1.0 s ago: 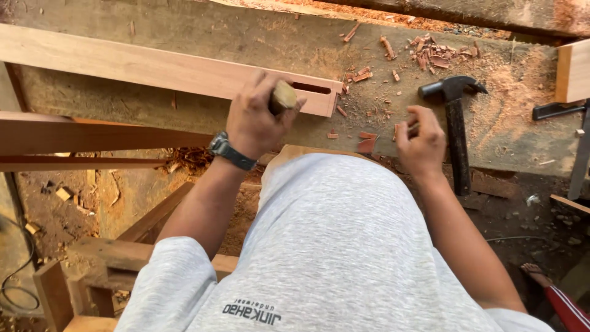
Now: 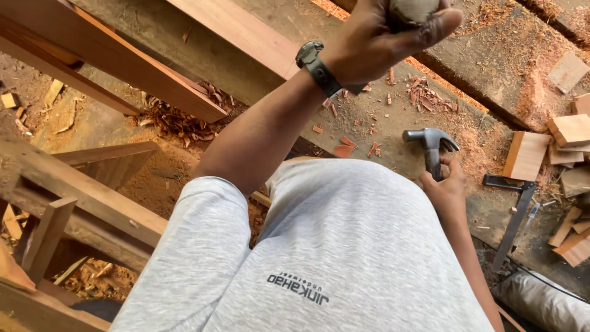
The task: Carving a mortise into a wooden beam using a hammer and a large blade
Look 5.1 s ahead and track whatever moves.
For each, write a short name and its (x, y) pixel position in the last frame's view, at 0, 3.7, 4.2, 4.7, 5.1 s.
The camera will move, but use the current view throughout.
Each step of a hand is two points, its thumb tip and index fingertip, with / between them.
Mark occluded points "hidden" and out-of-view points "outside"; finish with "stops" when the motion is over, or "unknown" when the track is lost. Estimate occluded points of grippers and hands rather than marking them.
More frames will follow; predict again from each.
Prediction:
black claw hammer: (432, 161) (492, 64) (523, 68) (508, 77) (509, 81)
large chisel blade with wooden handle: (392, 37) hidden (373, 30) (372, 37) (369, 40)
right hand: (425, 175)/(432, 164) (461, 70)/(494, 77) (486, 75)/(511, 8) (468, 91)/(495, 17) (466, 93)/(487, 20)

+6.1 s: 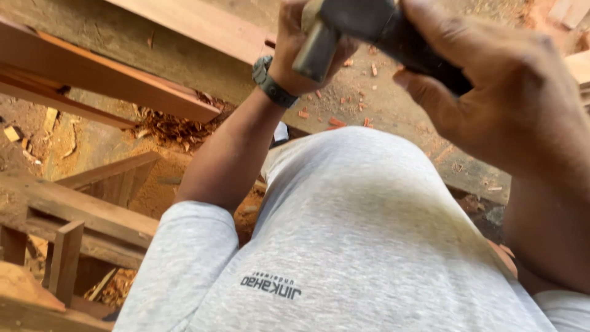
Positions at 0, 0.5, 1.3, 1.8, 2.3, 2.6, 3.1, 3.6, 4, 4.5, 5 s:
black claw hammer: (429, 57) (461, 53) (430, 61) (432, 63) (433, 48) (438, 64) (419, 63) (409, 69) (423, 64) (422, 63) (417, 68)
large chisel blade with wooden handle: (312, 20) (306, 17) (318, 22) (317, 19) hidden hidden hidden (304, 37) (305, 21) (305, 21) (297, 27)
left hand: (353, 40)/(333, 20) (345, 28)/outside (360, 47)/(325, 8) (361, 38)/(342, 26) unknown
right hand: (404, 79)/outside (421, 71)/outside (406, 77)/outside (408, 79)/(412, 3) (414, 71)/(421, 3) (414, 74)/outside (408, 85)/(416, 1) (404, 88)/(407, 13) (405, 85)/(414, 1) (404, 84)/(419, 3) (399, 88)/(412, 6)

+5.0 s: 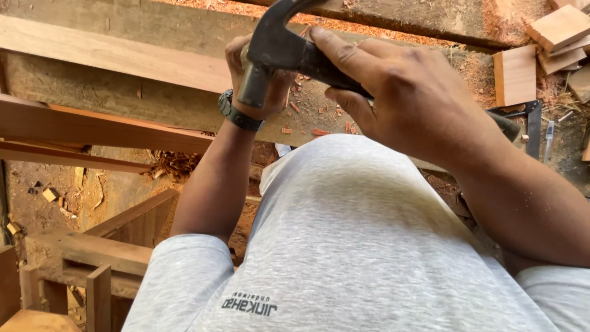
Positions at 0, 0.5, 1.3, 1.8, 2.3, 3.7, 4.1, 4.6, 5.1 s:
black claw hammer: (341, 76) (394, 67) (424, 132) (422, 131) (423, 132) (420, 177) (420, 177) (438, 187) (405, 161)
large chisel blade with wooden handle: (246, 57) (253, 74) (215, 102) (211, 60) outside (356, 112) stops
tapered wooden beam with mortises: (134, 57) (134, 57) (136, 55) (142, 39) (150, 54) stops
left hand: (290, 61)/(265, 49) (284, 67)/(271, 61) (253, 107)/(256, 66) (270, 86)/(255, 54) outside (390, 129)/(410, 111) (390, 124)/(411, 106) (394, 127)/(412, 107) (394, 131)/(409, 109)
right hand: (333, 96)/(318, 25) (372, 93)/(377, 36) (412, 137)/(430, 126) (409, 131)/(430, 129) (409, 131)/(430, 128) (411, 194)/(419, 206) (411, 195)/(418, 207) (418, 191)/(419, 199) (383, 175)/(389, 187)

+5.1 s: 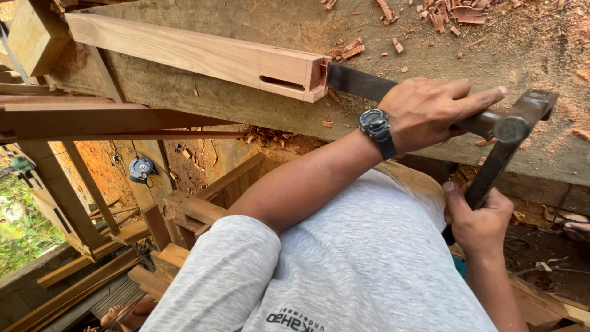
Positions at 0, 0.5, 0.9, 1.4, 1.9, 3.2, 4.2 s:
black claw hammer: (493, 166) (497, 164) (513, 167) (486, 165) (502, 171) (345, 144) (343, 136)
large chisel blade with wooden handle: (410, 100) (409, 98) (407, 97) (403, 101) (377, 99) (228, 60) (246, 76)
left hand: (476, 123)/(505, 91) (474, 121)/(502, 91) (472, 121)/(499, 92) (464, 127)/(489, 94) (429, 109)/(441, 71) (307, 52)/(302, 36) (284, 73)/(282, 61)
right hand: (452, 184)/(458, 202) (450, 184)/(457, 203) (452, 185)/(459, 205) (441, 187)/(448, 208) (461, 185)/(468, 201) (421, 195)/(417, 162) (404, 180)/(416, 154)

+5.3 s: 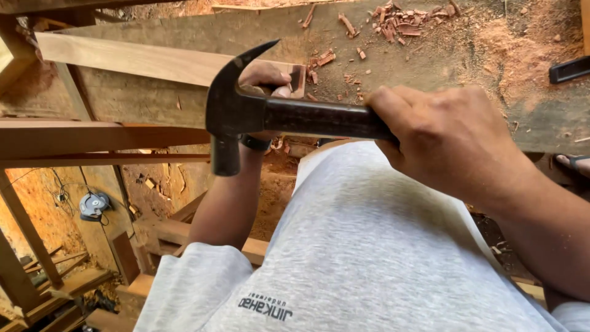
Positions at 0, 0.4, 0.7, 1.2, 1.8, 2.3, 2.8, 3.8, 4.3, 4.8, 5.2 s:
black claw hammer: (323, 118) (408, 84) (486, 112) (490, 126) (488, 127) (489, 122) (490, 123) (480, 104) (481, 101) (515, 95) (503, 136)
large chisel blade with wooden handle: (267, 89) (258, 51) (157, 71) (238, 110) (244, 106) (136, 216) (189, 192) (276, 71) (320, 43) (367, 81) (375, 95)
tapered wooden beam with mortises: (171, 64) (171, 64) (171, 64) (170, 68) (193, 80) (160, 123) (178, 110) (214, 77) stops
left hand: (288, 86)/(284, 83) (289, 44)/(291, 42) (174, 41)/(183, 44) (262, 101)/(275, 61) (276, 115)/(256, 57) (178, 168)/(119, 160) (233, 162)/(168, 138) (327, 64)/(306, 62) (315, 40)/(314, 23) (388, 62)/(380, 74) (395, 83)/(387, 96)
right hand: (382, 129)/(391, 118) (431, 123)/(439, 110) (475, 140)/(494, 147) (515, 100)/(497, 137) (507, 107)/(491, 142) (504, 108)/(495, 134) (495, 111)/(491, 140) (480, 127)/(502, 118) (471, 126)/(499, 113) (506, 123)/(525, 77) (531, 153)/(493, 128)

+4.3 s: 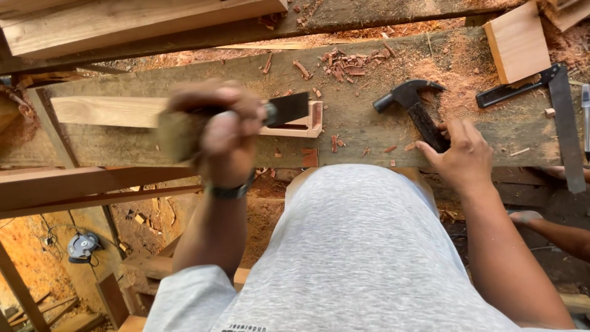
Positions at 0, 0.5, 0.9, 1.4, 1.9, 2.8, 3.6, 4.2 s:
black claw hammer: (424, 122) (431, 123) (353, 176) (360, 168) (365, 162) (351, 181) (443, 131) (443, 132)
large chisel blade with wooden handle: (235, 120) (295, 133) (306, 141) (307, 141) (294, 126) (307, 138) (281, 124) (421, 107)
left hand: (230, 119)/(229, 105) (309, 116)/(307, 124) (321, 130)/(318, 140) (315, 134)/(317, 128) (303, 110)/(305, 111) (318, 136)/(316, 144) (319, 107)/(308, 105) (299, 152)/(300, 75)
right hand: (420, 145)/(441, 132) (436, 147)/(443, 107) (414, 192)/(370, 180) (403, 189)/(345, 171) (427, 196)/(402, 167) (428, 196)/(393, 181) (435, 143)/(442, 119) (408, 121)/(406, 115)

